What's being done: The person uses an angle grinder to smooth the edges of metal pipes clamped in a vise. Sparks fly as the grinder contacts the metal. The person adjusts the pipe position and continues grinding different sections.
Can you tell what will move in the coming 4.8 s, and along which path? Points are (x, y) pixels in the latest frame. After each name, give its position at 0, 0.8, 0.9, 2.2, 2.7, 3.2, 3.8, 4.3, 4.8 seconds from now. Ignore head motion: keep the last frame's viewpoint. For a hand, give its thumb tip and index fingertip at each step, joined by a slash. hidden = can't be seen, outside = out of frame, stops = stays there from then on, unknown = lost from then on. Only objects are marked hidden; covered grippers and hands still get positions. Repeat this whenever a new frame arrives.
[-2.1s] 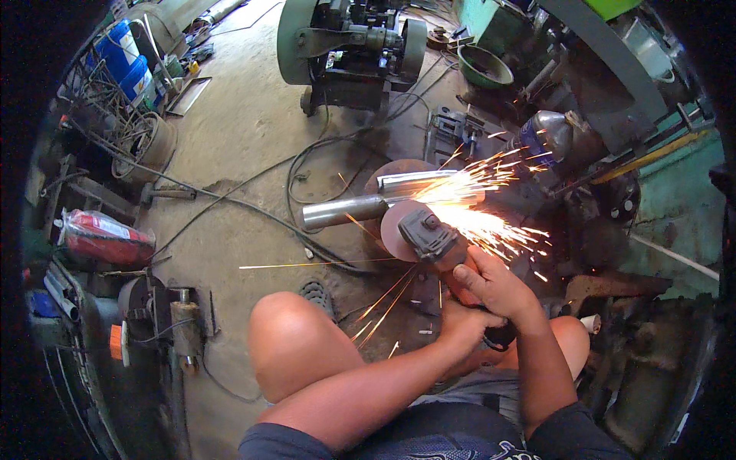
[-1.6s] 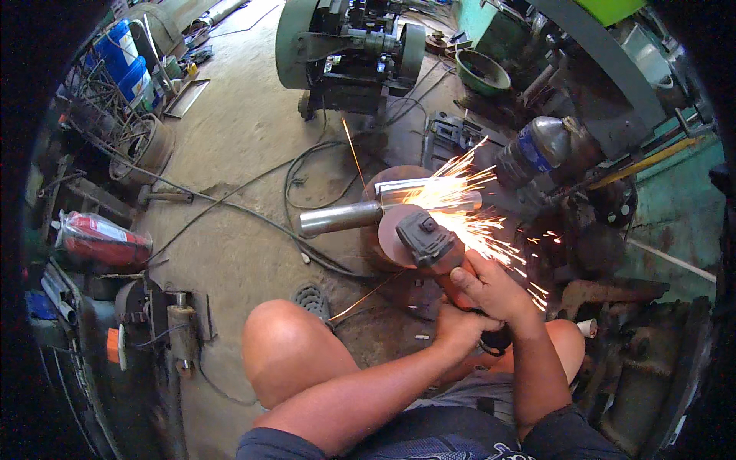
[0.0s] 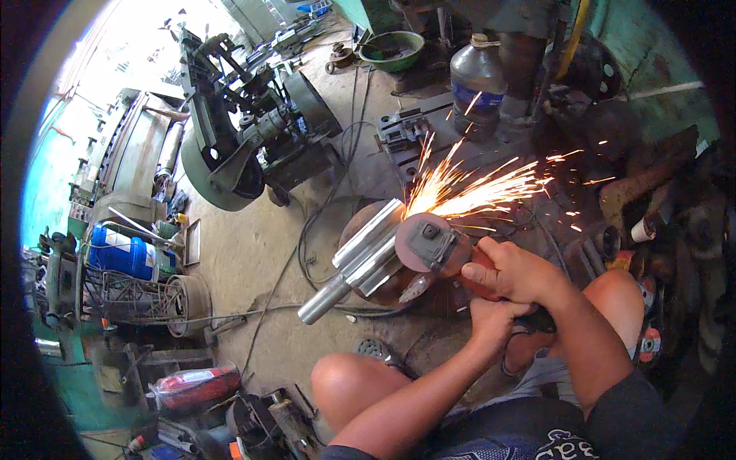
orange and black angle grinder: (471, 267) (429, 312) (428, 312) (473, 273) (425, 303) (467, 275) (477, 270) (479, 274) (465, 279)
left hand: (529, 304)/(515, 288) (497, 333)/(473, 312) (496, 333)/(471, 313) (529, 305)/(505, 282) (492, 325)/(464, 301) (519, 308)/(499, 288) (529, 306)/(506, 285) (531, 306)/(506, 280) (521, 312)/(496, 286)
right hand: (463, 272)/(482, 261) (411, 328)/(428, 302) (410, 329)/(427, 304) (461, 283)/(477, 268) (414, 317)/(436, 293) (455, 283)/(472, 265) (467, 281)/(475, 260) (468, 282)/(479, 263) (450, 291)/(464, 270)

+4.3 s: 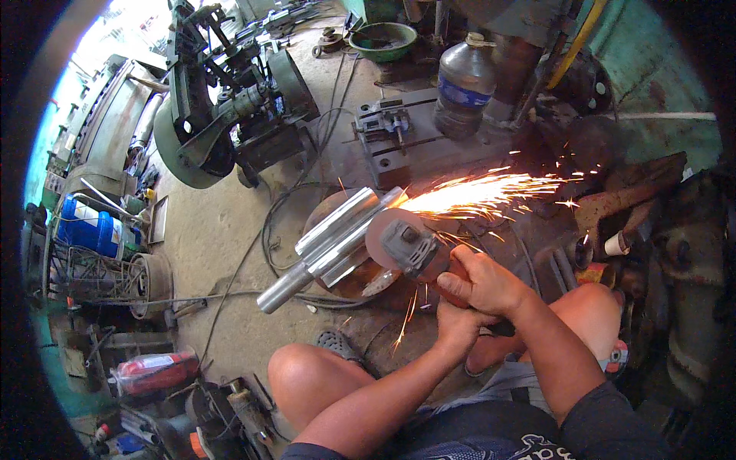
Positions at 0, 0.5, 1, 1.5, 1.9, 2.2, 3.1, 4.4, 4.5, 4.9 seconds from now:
orange and black angle grinder: (449, 273) (433, 277) (385, 305) (424, 279) (452, 261) (444, 266) (412, 285) (514, 218) (510, 218) (505, 220)
left hand: (500, 309)/(476, 281) (490, 315)/(465, 286) (454, 329)/(426, 303) (477, 315)/(459, 294) (503, 300)/(480, 275) (500, 306)/(476, 286) (477, 317)/(452, 291) (356, 275)/(328, 236) (358, 278)/(330, 239) (361, 284)/(337, 245)
right hand: (437, 280)/(449, 261) (417, 289)/(433, 267) (369, 322)/(390, 293) (412, 296)/(431, 273) (445, 268)/(460, 255) (432, 277)/(449, 262) (399, 303)/(412, 278) (503, 216)/(497, 213) (499, 218)/(493, 213) (497, 217)/(490, 213)

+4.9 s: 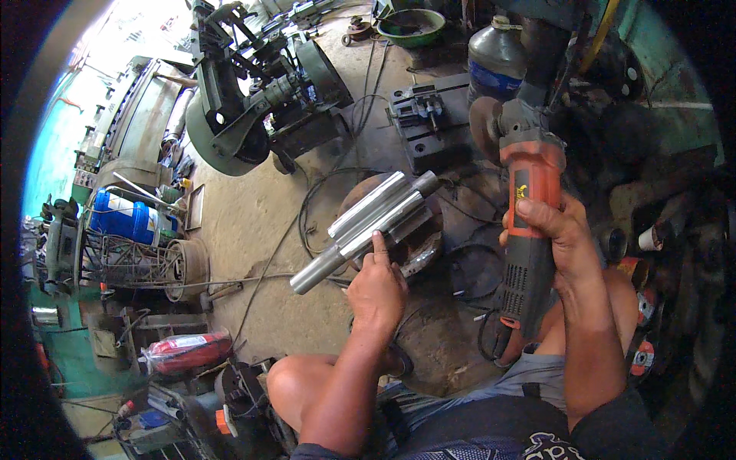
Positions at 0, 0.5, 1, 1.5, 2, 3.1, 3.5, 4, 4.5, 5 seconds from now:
orange and black angle grinder: (532, 205) (526, 206) (524, 203) (524, 203) (507, 206) (494, 202) (497, 208) (509, 217) (531, 249) (527, 253)
shiny ribbed steel shaft: (369, 227) (369, 227) (371, 224) (377, 220) (383, 218) (378, 218) (371, 220) (381, 224) (388, 231) (379, 230)
left hand: (393, 267)/(369, 229) (408, 264)/(396, 223) (413, 250)/(398, 206) (372, 247)/(351, 201) (368, 241)/(356, 210) (322, 250)/(325, 240) (329, 266)/(324, 256) (336, 278)/(328, 264) (333, 269)/(329, 258) (348, 284)/(335, 274)
right hand: (523, 202)/(519, 198) (509, 209)/(510, 201) (506, 211)/(505, 201) (507, 209)/(508, 195) (491, 216)/(494, 206) (481, 211)/(485, 201) (480, 215)/(486, 204) (493, 228)/(497, 213) (510, 259)/(519, 230) (505, 286)/(515, 244)

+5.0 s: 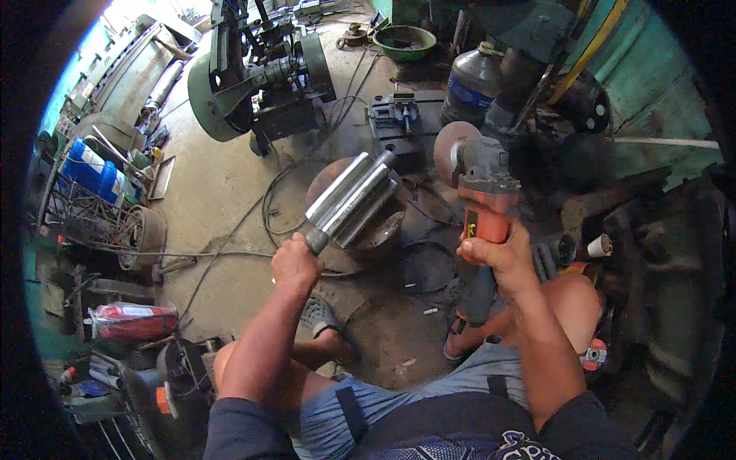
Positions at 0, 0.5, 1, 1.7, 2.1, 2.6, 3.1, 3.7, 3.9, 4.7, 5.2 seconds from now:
orange and black angle grinder: (485, 221) (438, 257) (416, 274) (389, 277) (384, 274) (372, 277) (417, 257) (409, 250) (400, 249) (409, 242) (391, 248)
left hand: (309, 257)/(298, 245) (293, 225)/(288, 218) (287, 234)/(277, 216) (431, 330)/(407, 296) (431, 328)/(413, 299) (429, 321)/(414, 301) (467, 310)/(448, 287) (467, 298)/(444, 283) (468, 292)/(455, 284) (477, 288)/(466, 286) (464, 291)/(453, 285)
right hand: (466, 245)/(474, 216) (415, 284)/(430, 239) (397, 297)/(414, 262) (376, 298)/(394, 271) (374, 296)/(393, 268) (366, 299)/(383, 269) (405, 279)/(422, 253) (393, 276)/(403, 248) (384, 278)/(394, 253) (394, 272)/(400, 248) (379, 281)/(389, 256)

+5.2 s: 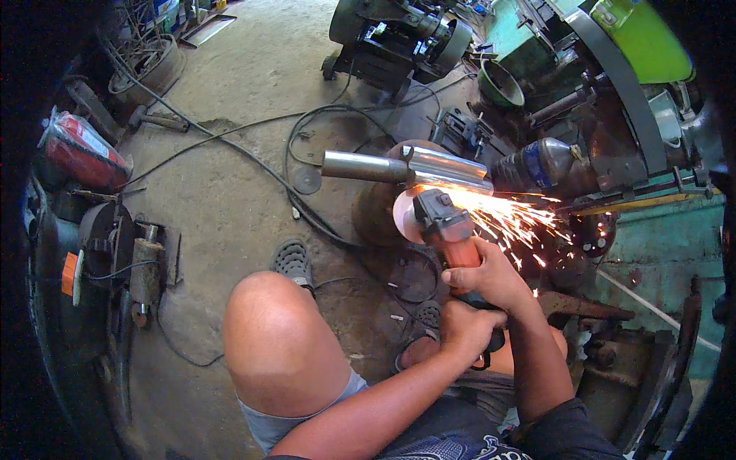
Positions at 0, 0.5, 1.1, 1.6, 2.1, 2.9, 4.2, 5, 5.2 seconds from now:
orange and black angle grinder: (459, 253) (461, 253) (460, 253) (465, 254) (462, 254) (453, 258) (474, 255) (480, 252) (486, 253)
left hand: (502, 321)/(483, 311) (506, 321)/(487, 314) (505, 320)/(487, 314) (505, 322)/(488, 319) (505, 320)/(489, 316) (499, 319)/(478, 311) (512, 320)/(497, 317) (517, 319)/(499, 318) (520, 318)/(503, 318)
right hand: (445, 278)/(452, 258) (448, 277)/(452, 256) (445, 278)/(451, 255) (448, 278)/(455, 256) (446, 277)/(453, 254) (441, 284)/(446, 260) (462, 279)/(466, 258) (467, 274)/(471, 256) (471, 272)/(476, 256)

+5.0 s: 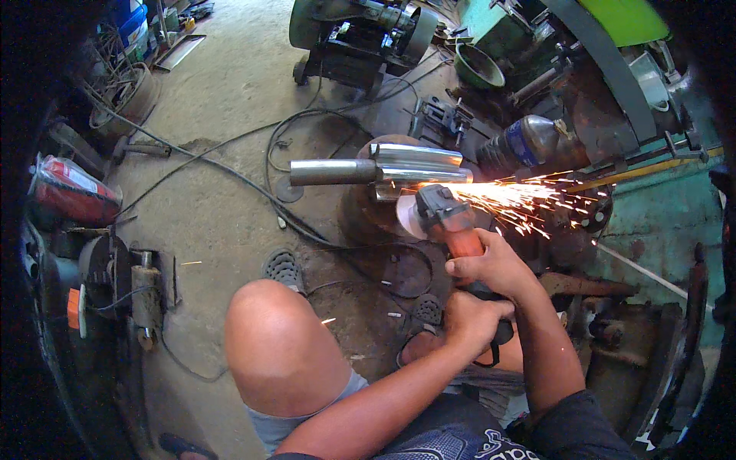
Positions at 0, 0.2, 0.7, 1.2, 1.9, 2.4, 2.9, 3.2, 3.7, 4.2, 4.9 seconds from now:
orange and black angle grinder: (462, 244) (469, 244) (461, 243) (455, 242) (459, 242) (457, 241) (432, 244) (474, 246) (493, 247) stops
left hand: (508, 309)/(491, 309) (512, 307)/(495, 308) (510, 307)/(491, 305) (506, 308)/(490, 304) (513, 307)/(497, 304) (510, 304)/(493, 301) (488, 305)/(477, 297) (516, 310)/(503, 307) (523, 309)/(513, 310) (523, 308)/(513, 308) (528, 305)/(517, 305)
right hand: (448, 268)/(453, 248) (452, 266)/(458, 247) (448, 268)/(452, 247) (441, 269)/(446, 246) (445, 268)/(450, 248) (442, 267)/(447, 247) (424, 272)/(427, 245) (462, 268)/(464, 249) (481, 265)/(482, 249) stops

